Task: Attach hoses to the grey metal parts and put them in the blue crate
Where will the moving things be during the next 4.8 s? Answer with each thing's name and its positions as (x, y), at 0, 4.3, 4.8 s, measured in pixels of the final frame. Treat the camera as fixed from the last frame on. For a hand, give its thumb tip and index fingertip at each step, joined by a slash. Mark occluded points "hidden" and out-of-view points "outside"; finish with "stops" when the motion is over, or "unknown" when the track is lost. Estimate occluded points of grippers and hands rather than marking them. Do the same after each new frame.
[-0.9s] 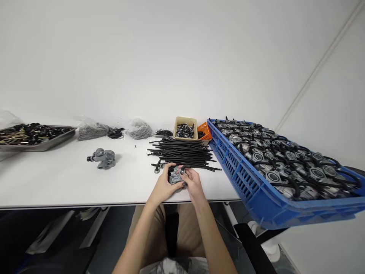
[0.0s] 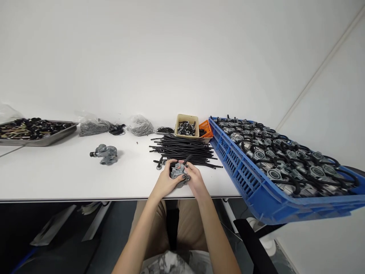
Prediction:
grey metal carburetor: (179, 173) (345, 168) (347, 171)
right hand: (183, 165)/(180, 162) (355, 173)/(338, 161) (362, 178)/(337, 165)

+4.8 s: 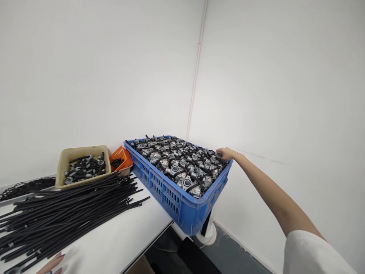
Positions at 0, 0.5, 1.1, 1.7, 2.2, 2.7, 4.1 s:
short black hose with ring fitting: hidden outside outside outside outside outside (97, 234)
right hand: (224, 159)/(215, 156) (219, 165)/(216, 156) (75, 264)/(60, 271) (77, 270)/outside (77, 269)/outside (97, 243)/(88, 244) (89, 243)/(91, 234)

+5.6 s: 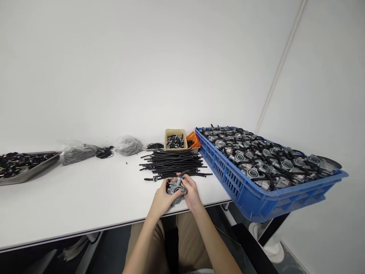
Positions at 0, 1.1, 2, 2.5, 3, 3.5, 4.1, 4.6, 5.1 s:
right hand: (182, 177)/(178, 174) (182, 177)/(180, 176) (181, 177)/(180, 178) (179, 179)/(182, 175) (183, 178)/(184, 179) (179, 179)/(180, 175) (182, 178)/(185, 178) (179, 178)/(179, 178) (181, 178)/(179, 177)

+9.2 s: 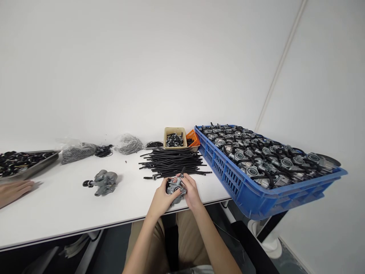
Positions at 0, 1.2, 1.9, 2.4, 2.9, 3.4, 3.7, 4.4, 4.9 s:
right hand: (181, 176)/(178, 176) (181, 176)/(178, 175) (181, 176)/(178, 176) (181, 176)/(178, 175) (181, 176)/(178, 176) (180, 178)/(179, 177) (184, 174)/(180, 172) (186, 173)/(186, 169) (186, 179)/(185, 172)

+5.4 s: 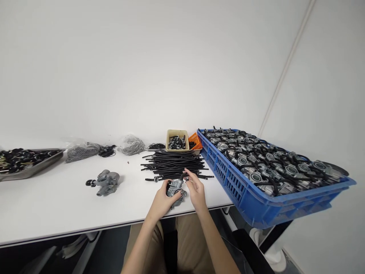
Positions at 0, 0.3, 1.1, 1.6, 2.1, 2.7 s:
right hand: (188, 180)/(184, 169) (187, 176)/(183, 171) (184, 174)/(182, 171) (185, 176)/(180, 176) stops

